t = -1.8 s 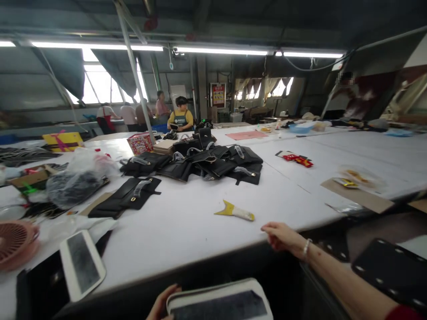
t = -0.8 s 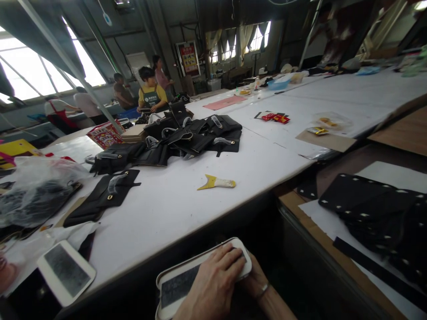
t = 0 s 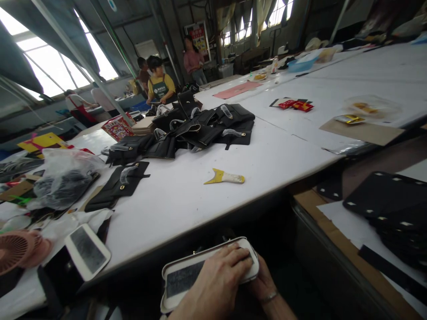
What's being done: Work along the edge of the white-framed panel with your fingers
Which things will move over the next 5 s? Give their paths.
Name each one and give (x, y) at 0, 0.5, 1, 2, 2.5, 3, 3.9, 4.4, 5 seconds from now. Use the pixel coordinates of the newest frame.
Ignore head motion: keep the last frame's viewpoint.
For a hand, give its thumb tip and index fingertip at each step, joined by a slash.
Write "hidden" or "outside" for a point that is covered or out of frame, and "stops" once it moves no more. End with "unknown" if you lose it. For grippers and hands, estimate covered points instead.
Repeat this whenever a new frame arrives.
white-framed dark panel on a black bag piece: (209, 273) (214, 271) (208, 270) (206, 275) (206, 274) (207, 275) (209, 255) (205, 272) (203, 272)
left hand: (247, 279)/(261, 264) (254, 280)/(254, 268) (248, 280)/(252, 272) (247, 275)/(249, 270) (250, 276)/(254, 278) (253, 277)/(252, 279) (253, 254)/(245, 252) (253, 273)/(249, 268) (240, 271)/(248, 269)

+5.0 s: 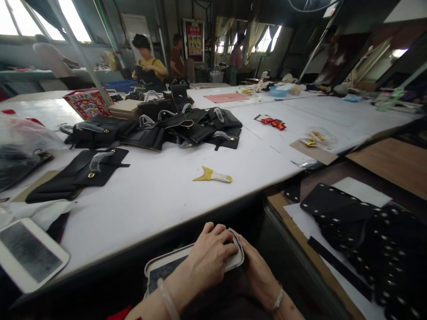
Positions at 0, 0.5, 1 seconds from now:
left hand: (230, 259)/(238, 257) (227, 254)/(230, 255) (182, 235)/(189, 232)

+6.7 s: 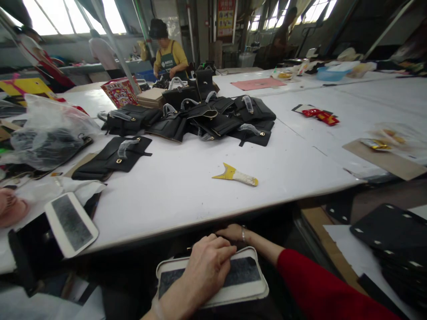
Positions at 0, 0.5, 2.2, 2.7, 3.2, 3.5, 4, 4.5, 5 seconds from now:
white-framed dark panel on a black bag piece: (211, 276) (210, 281) (211, 281) (209, 280) (200, 285) (198, 284) (187, 291) (186, 294) (204, 287)

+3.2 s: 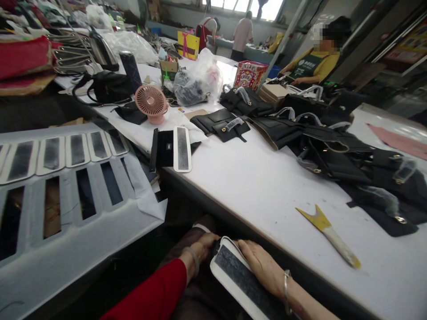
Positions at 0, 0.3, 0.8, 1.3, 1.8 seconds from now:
white-framed dark panel on a black bag piece: (247, 284) (245, 281) (246, 281) (247, 283) (268, 298)
left hand: (227, 236)/(227, 247) (221, 219)/(223, 231) (228, 245)/(234, 244) (228, 246)/(232, 242) (246, 247)/(240, 245)
right hand: (239, 239)/(231, 259) (239, 240)/(227, 245) (240, 239)/(235, 260) (233, 238)/(230, 258) (246, 250)/(231, 242)

